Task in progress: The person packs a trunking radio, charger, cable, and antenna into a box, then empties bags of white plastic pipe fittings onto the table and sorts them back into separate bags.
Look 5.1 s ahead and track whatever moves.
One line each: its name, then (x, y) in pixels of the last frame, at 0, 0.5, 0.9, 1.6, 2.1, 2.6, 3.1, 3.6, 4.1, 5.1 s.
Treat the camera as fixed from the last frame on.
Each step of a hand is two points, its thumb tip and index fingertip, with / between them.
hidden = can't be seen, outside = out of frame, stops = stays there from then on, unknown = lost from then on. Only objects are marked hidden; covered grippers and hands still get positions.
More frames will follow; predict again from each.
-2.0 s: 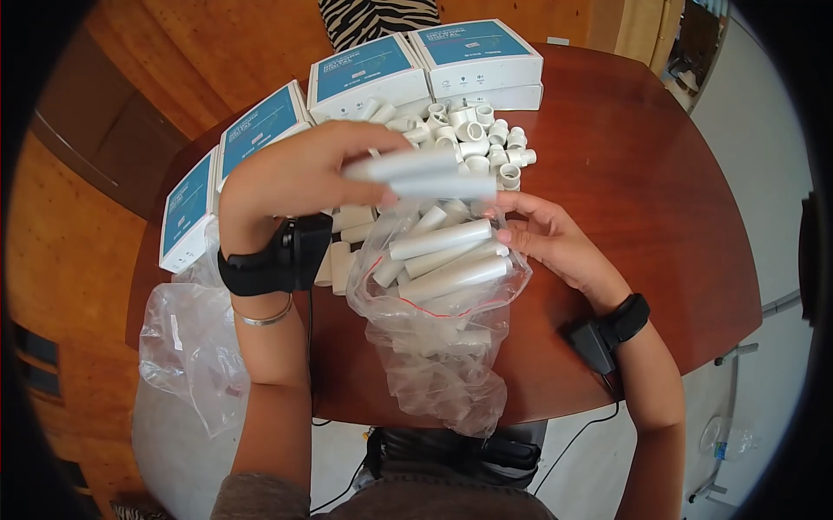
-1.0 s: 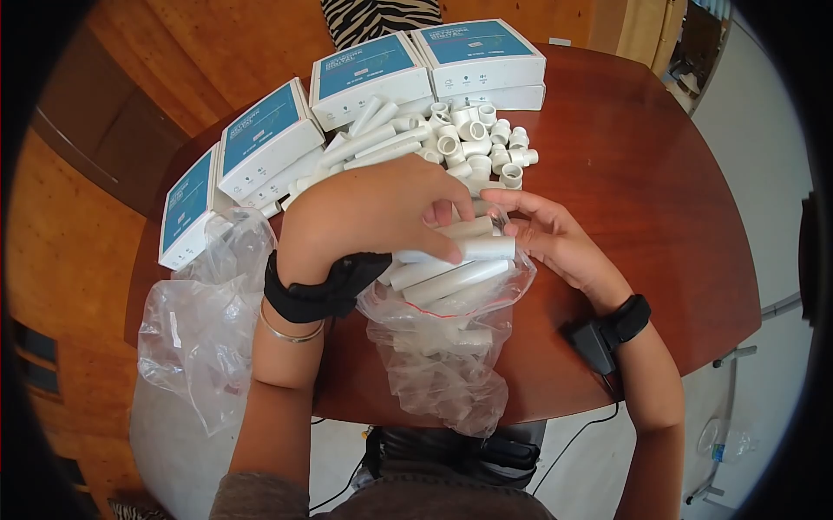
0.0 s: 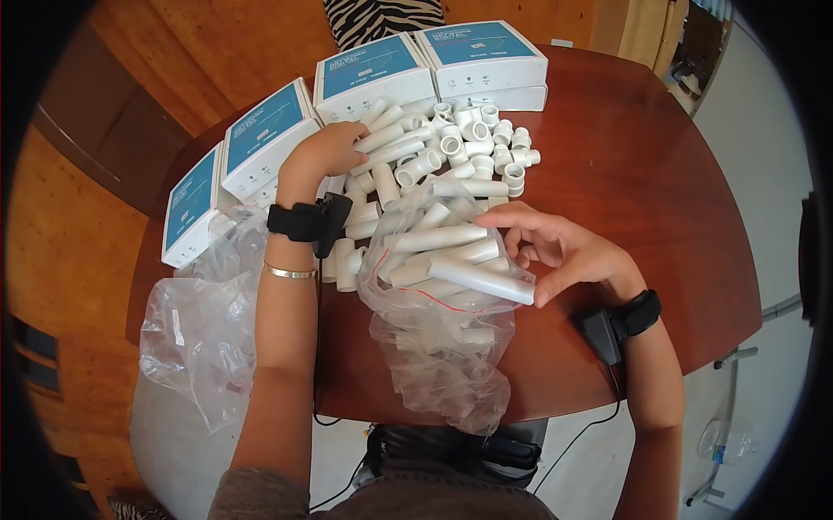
clear zip bag with red seal: (440, 316) (439, 315) (441, 328) (445, 313) (444, 304) stops
white plastic pipe: (375, 139) (384, 132) (473, 280) (472, 246) (422, 231) (426, 235) (426, 235) (426, 235) (426, 235) hidden
pair of white plastic pipes: hidden hidden (391, 149) (391, 149) (391, 149) (391, 149) (393, 153) (400, 155) (405, 118) (462, 230)
left hand: (364, 160)/(363, 138) (367, 154)/(367, 131) (446, 280)/(455, 251) (445, 266)/(432, 218) (414, 238)/(390, 228) (383, 173)/(378, 144) (387, 180)/(377, 158) (396, 177)/(389, 159) (415, 135)/(410, 132) (441, 233)/(446, 205)
right hand: (531, 311)/(481, 222) (508, 302)/(475, 224) (493, 283)/(481, 210) (539, 199)/(500, 172) (550, 184)/(507, 171) (536, 190)/(503, 176) (535, 190)/(503, 176) stops

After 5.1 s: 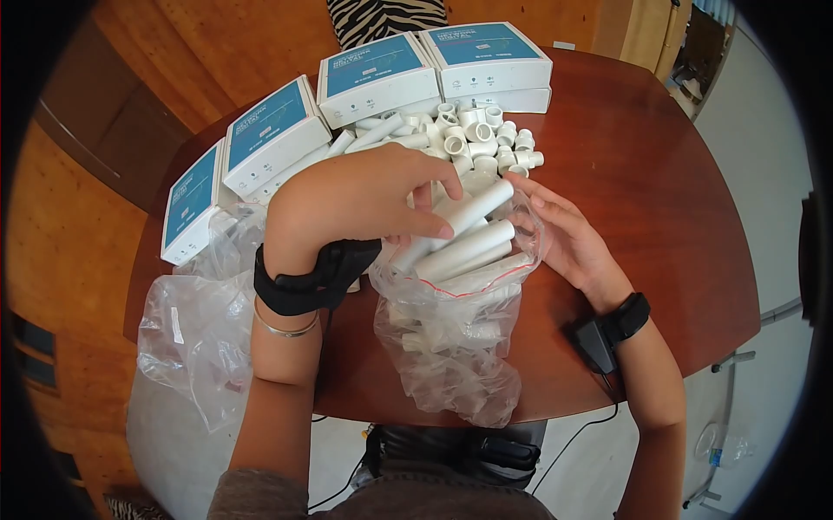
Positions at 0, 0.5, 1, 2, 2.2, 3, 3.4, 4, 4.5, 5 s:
pair of white plastic pipes: (381, 136) (381, 136) (392, 147) (504, 219) (502, 220) (480, 190) (492, 227) stops
left hand: (446, 235)/(450, 207) (367, 142)/(368, 124) (382, 171)/(385, 132) (475, 226)/(487, 207) (474, 233)/(480, 219) (502, 82)/(525, 102) (485, 219)/(481, 183) (349, 172)/(336, 143) (347, 188)/(341, 140) (348, 176)/(365, 143)
right hand: (537, 198)/(504, 181) (537, 197)/(503, 177) (537, 198)/(503, 177) (530, 213)/(507, 173) (539, 215)/(513, 167) (543, 206)/(515, 163) (538, 211)/(513, 166) stops

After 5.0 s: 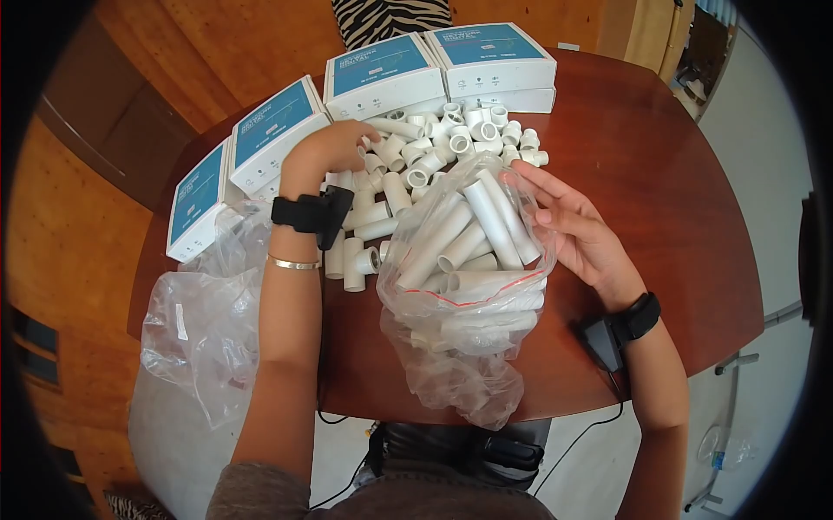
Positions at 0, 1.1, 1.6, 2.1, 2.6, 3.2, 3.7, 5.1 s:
clear zip bag with red seal: (463, 296) (466, 301) (466, 304) (465, 304) (464, 303) (465, 300) (464, 300) (580, 211)
pair of white plastic pipes: hidden (451, 197) (461, 201) (464, 222) (480, 222) (478, 226) (478, 226) hidden
white plastic pipe: (394, 127) (394, 127) (394, 127) (394, 127) (394, 127) (404, 129) (414, 103) hidden
left hand: (354, 175)/(372, 142) (477, 140)/(491, 137) (469, 133)/(483, 125) (478, 205)/(489, 160) (502, 217)/(484, 183) (395, 138)/(402, 117) (419, 119)/(415, 99) (497, 111)/(517, 112)
right hand: (539, 213)/(513, 167) (539, 211)/(514, 167) (540, 211)/(516, 167) (539, 212)/(515, 168) (539, 210)/(516, 166) (538, 214)/(515, 168) (538, 213)/(513, 169) (705, 146)/(697, 112)

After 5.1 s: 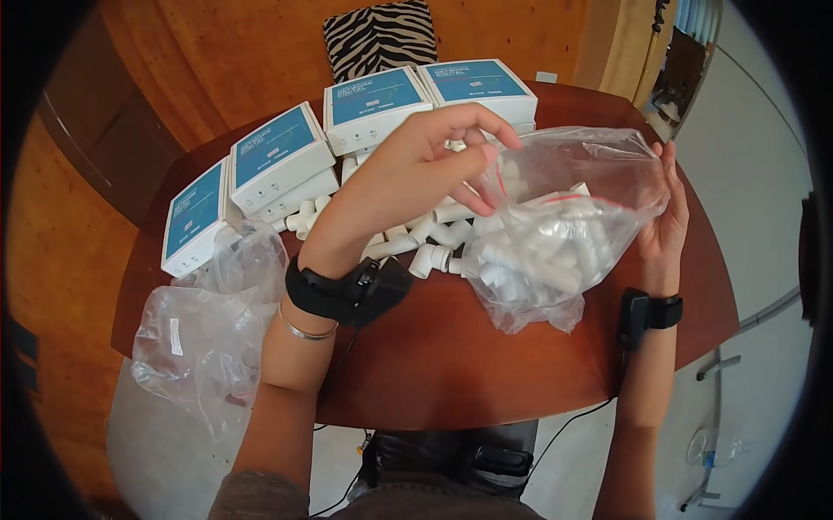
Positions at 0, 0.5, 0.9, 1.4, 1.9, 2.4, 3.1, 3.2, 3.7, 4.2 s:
clear zip bag with red seal: (560, 231) (490, 267) (311, 316) (294, 396) (510, 281) (577, 254) (639, 322) (639, 306) (586, 276) (581, 301)
white plastic pipe: hidden (444, 208) (473, 208) (486, 199) (552, 127) (697, 216) (647, 236) hidden hidden hidden
white plastic pipe: hidden hidden (465, 194) (468, 209) (522, 103) (519, 140) (561, 232) (594, 292) (573, 265) hidden
left hand: (500, 152)/(512, 152) (479, 166)/(499, 152) (455, 224)/(456, 193) (456, 204)/(472, 199) (519, 153)/(545, 113) (529, 139)/(531, 101) (574, 267)/(578, 226) (602, 325)/(607, 299) (579, 291)/(559, 268) (562, 335)/(544, 264)
right hand: (668, 169)/(663, 141) (546, 240)/(549, 179) (658, 168)/(655, 131) (642, 158)/(646, 107) (593, 158)/(611, 110) (766, 159)/(713, 138) (666, 201)/(646, 179) (655, 218)/(637, 190) (604, 273)/(601, 244) (656, 258)/(641, 234)

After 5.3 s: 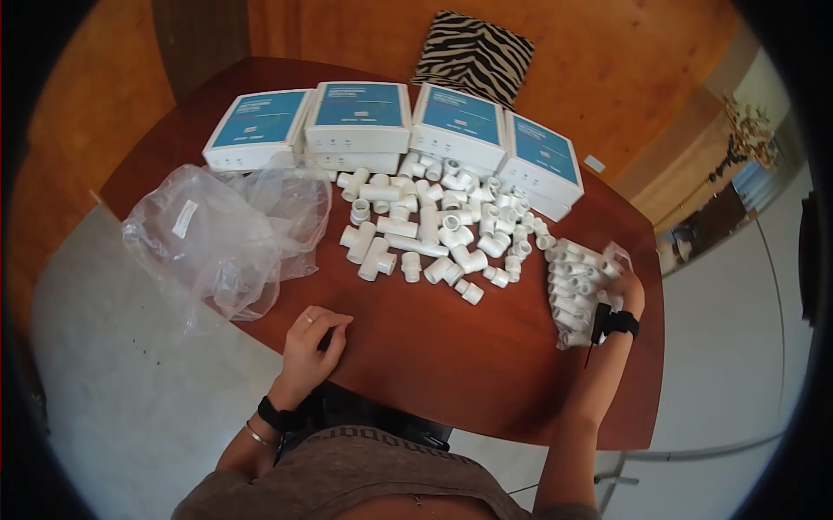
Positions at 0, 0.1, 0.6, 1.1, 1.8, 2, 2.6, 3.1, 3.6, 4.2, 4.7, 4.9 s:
clear zip bag with red seal: (582, 289) (590, 279) (612, 269) (653, 264) stops
clear plastic bag with white label: (204, 240) (204, 240) (204, 240) (204, 244) (572, 160) (603, 204) (595, 290) stops
left hand: (341, 327)/(347, 319) (340, 328)/(345, 321) (328, 332)/(329, 323) (163, 260)/(163, 240) (532, 137)/(502, 124) (542, 183)/(535, 162) (454, 229)/(470, 210) (442, 209)/(467, 207) (447, 200)/(463, 206) (450, 192)/(465, 194) stops
right hand: (599, 288)/(608, 264) (602, 283)/(614, 268) (630, 269)/(645, 270) (651, 256)/(663, 248) (656, 248)/(666, 225) (679, 259)/(690, 232) (632, 266)/(645, 237) (633, 267)/(645, 240) unknown

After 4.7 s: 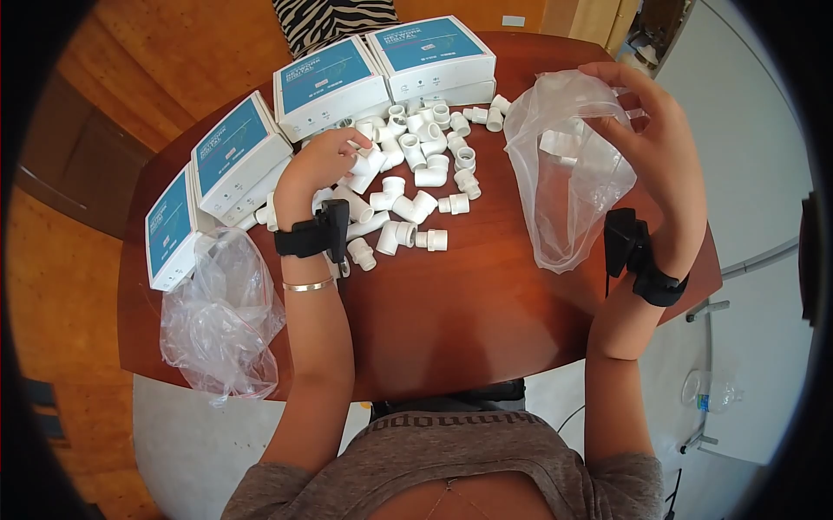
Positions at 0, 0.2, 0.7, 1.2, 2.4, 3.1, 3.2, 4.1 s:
clear plastic bag with white label: (566, 166) (565, 167) (547, 172) (531, 194) (500, 153) (490, 165) (505, 168) (503, 161)
white plastic tee fittings: (364, 168) (364, 168) (478, 164) (523, 155) hidden hidden hidden hidden
white plastic tee fitting: hidden hidden hidden hidden (291, 174) (348, 180) (415, 178) hidden
left hand: (347, 160)/(366, 150) (347, 159)/(366, 149) (436, 143)/(475, 126) (506, 160)/(515, 155) (302, 177)/(296, 159) (337, 164)/(345, 142) (400, 163)/(406, 153) (424, 154)/(441, 131)
right hand: (591, 115)/(589, 76) (591, 116)/(589, 77) (571, 110)/(567, 74) (574, 156)/(527, 91) (547, 109)/(550, 101) (530, 121)/(536, 115) (521, 124)/(526, 111) (566, 136)/(564, 105)

